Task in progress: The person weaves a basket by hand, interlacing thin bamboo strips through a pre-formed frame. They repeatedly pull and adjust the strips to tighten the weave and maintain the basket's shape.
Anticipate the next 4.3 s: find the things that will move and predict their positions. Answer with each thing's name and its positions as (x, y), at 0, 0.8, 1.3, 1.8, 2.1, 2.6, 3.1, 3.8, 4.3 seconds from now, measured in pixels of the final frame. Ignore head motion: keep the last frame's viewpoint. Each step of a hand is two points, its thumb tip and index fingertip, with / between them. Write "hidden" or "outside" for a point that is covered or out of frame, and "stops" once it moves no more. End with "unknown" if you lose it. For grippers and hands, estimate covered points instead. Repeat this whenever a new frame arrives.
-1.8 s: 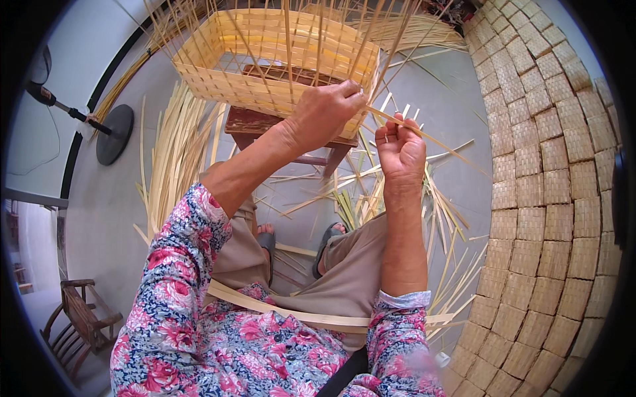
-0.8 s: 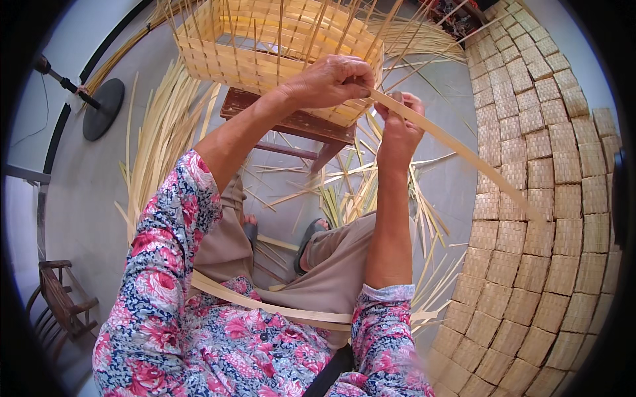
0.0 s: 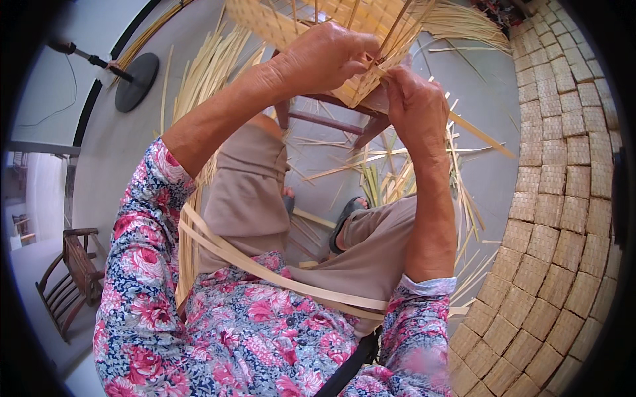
woven bamboo basket: (333, 25) (347, 55) (342, 69) (353, 100) (360, 57) (328, 17) (330, 10) (334, 8) (342, 9)
flat bamboo strip: (452, 116) (433, 121) (424, 101) (346, 103) (437, 92) (387, 48) (390, 101) (402, 132) (401, 51)
left hand: (365, 65)/(368, 56) (338, 79)/(344, 72) (325, 107)/(331, 103) (330, 106)/(332, 85) (327, 93)/(339, 83) (304, 70)/(302, 65) (313, 62)/(312, 59) (315, 66)/(312, 61) (311, 61)/(310, 59)
right hand: (388, 79)/(388, 72) (362, 91)/(365, 89) (348, 102)/(372, 95) (349, 105)/(382, 109) (343, 101)/(363, 91) (357, 58)/(364, 54) (366, 47)/(358, 31) (398, 40)/(385, 31) (444, 42)/(439, 33)

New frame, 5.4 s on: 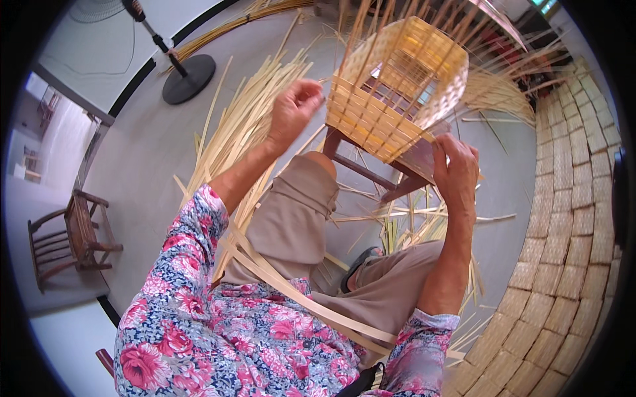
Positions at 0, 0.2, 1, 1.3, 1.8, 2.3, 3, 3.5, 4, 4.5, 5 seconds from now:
woven bamboo basket: (396, 89) (400, 91) (417, 111) (419, 132) (400, 168) (406, 143) (427, 101) (429, 97) (430, 97) (428, 98) (432, 108)
flat bamboo strip: (417, 131) (409, 131) (418, 150) (408, 146) (405, 168) (398, 147) (398, 125) (416, 131) (413, 131) (415, 108) (415, 109)
left hand: (324, 98)/(322, 90) (350, 132)/(354, 122) (379, 151)/(382, 146) (372, 153)/(375, 149) (394, 168)/(422, 139) (390, 150)/(407, 138) (372, 105)/(371, 104) (380, 115)/(379, 111) (381, 110)/(380, 108) (382, 102)/(385, 99) (385, 101)/(387, 97)
right hand: (439, 144)/(438, 141) (431, 146)/(426, 133) (399, 152)/(417, 155) (393, 157)/(417, 160) (413, 164)/(434, 169) (405, 146)/(423, 152) (414, 142)/(407, 136) (433, 132)/(431, 122) (430, 122)/(425, 118) (449, 120)/(452, 119) (448, 106)/(451, 107)

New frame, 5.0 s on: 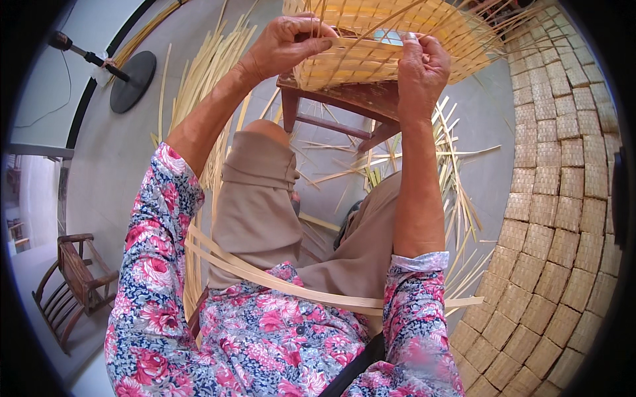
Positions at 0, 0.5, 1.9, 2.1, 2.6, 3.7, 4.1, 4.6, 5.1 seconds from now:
woven bamboo basket: (388, 42) (395, 46) (382, 45) (350, 39) (330, 29) (347, 32) stops
flat bamboo strip: (368, 46) (374, 44) (355, 38) (337, 43) (310, 40) (335, 33) hidden hidden hidden
flat bamboo strip: (303, 293) (303, 293) (303, 293) (303, 293) (303, 293) (303, 293) (303, 293) (251, 219) (266, 102)
left hand: (331, 44)/(333, 39) (322, 38)/(329, 35) (308, 31)/(310, 33) (257, 28)/(261, 19) (246, 33)/(219, 17) outside/(261, 4) (230, 122)/(232, 120) (218, 191)/(210, 188) (314, 142)/(300, 135)
right hand: (407, 37)/(411, 38) (433, 62)/(420, 53) (407, 37)/(413, 49) (430, 64)/(430, 65) (408, 53)/(417, 66) (410, 62)/(409, 62) (411, 136)/(402, 127) (324, 256)/(324, 258) (446, 213)/(440, 218)

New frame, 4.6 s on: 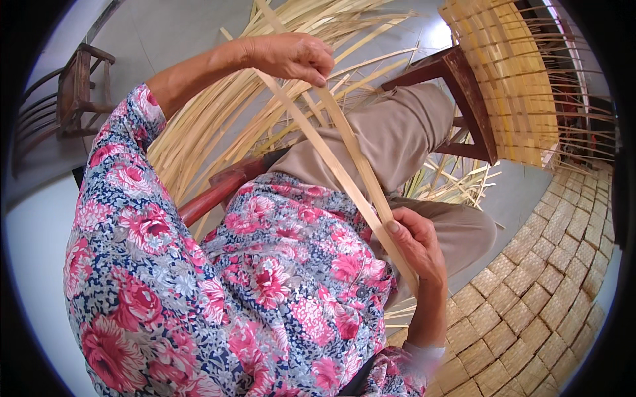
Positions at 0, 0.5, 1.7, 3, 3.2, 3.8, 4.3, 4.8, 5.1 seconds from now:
woven bamboo basket: (507, 79) (507, 79) (507, 79) (507, 79) (507, 79) (523, 90) (532, 99) (509, 66) (517, 59)
flat bamboo strip: (350, 139) (430, 56) (477, 152) (491, 137) (491, 177) (499, 183) (497, 197) (518, 194) (524, 188)
left hand: (322, 86)/(312, 77) (461, 126)/(459, 112) (422, 48)/(413, 40) (497, 211)/(495, 192) (510, 176)/(512, 169) (594, 130)/(597, 111) (583, 200)/(594, 187) (561, 173)/(557, 166) (545, 144)/(553, 150)
right hand: (389, 222)/(380, 223) (480, 250)/(472, 250) (489, 229)/(494, 235) (491, 227)/(484, 232) (491, 241)/(486, 244) (487, 267)/(482, 269) (470, 282)/(466, 281) (474, 290)/(471, 288) (489, 296)/(486, 294)

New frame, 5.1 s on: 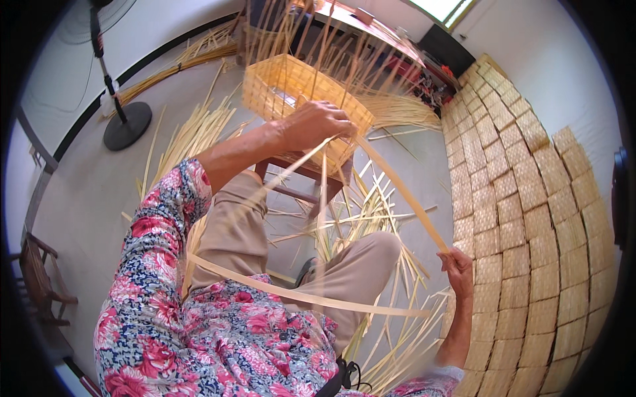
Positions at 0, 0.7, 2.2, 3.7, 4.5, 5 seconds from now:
woven bamboo basket: (303, 104) (299, 104) (341, 130) (339, 111) (333, 100) (333, 98)
flat bamboo strip: (388, 171) (365, 150) (358, 153) (390, 147) (365, 180) (367, 196)
left hand: (344, 136)/(354, 132) (337, 157)/(348, 149) (339, 140)/(346, 133) (318, 141)/(318, 135) (314, 133)/(312, 129) (318, 134)/(316, 130)
right hand: (441, 255)/(438, 257) (411, 195)/(413, 203) (357, 154)/(353, 149) (327, 134)/(338, 135) (337, 111)/(337, 93) (366, 114)/(362, 107)

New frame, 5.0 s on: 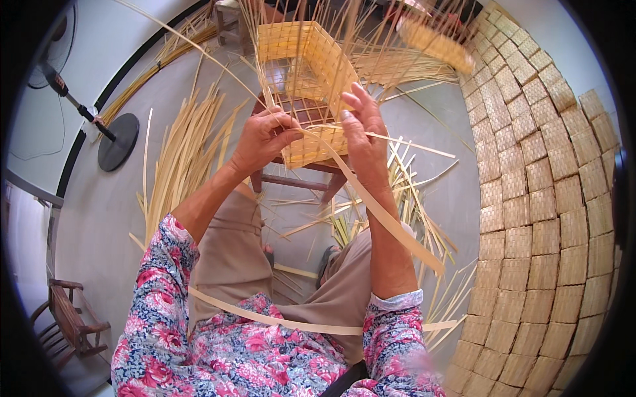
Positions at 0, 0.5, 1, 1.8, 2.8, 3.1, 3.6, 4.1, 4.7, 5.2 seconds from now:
woven bamboo basket: (306, 89) (311, 92) (313, 92) (291, 112) (302, 111) (309, 114) (307, 134) (302, 155) (297, 181) (331, 107)
flat bamboo strip: (368, 200) (377, 178) (388, 118) (341, 133) (328, 154) (320, 154) (313, 156) (378, 183) (310, 171) (377, 143)
left hand: (300, 133)/(297, 128) (297, 132)/(296, 127) (305, 127)/(304, 125) (248, 123)/(244, 122) (255, 146)/(241, 114) (297, 157)/(306, 139) (300, 149)/(300, 143) (294, 168)/(297, 165) (300, 180)/(303, 160) (293, 140)/(291, 132)
right hand: (350, 106)/(344, 95) (393, 102)/(392, 85) (426, 128)/(420, 121) (350, 137)/(357, 137) (340, 161)/(332, 153) (324, 163)/(320, 159) (317, 158)/(311, 152) (311, 167)/(316, 162) (304, 176)/(325, 172) (301, 137)/(312, 137)

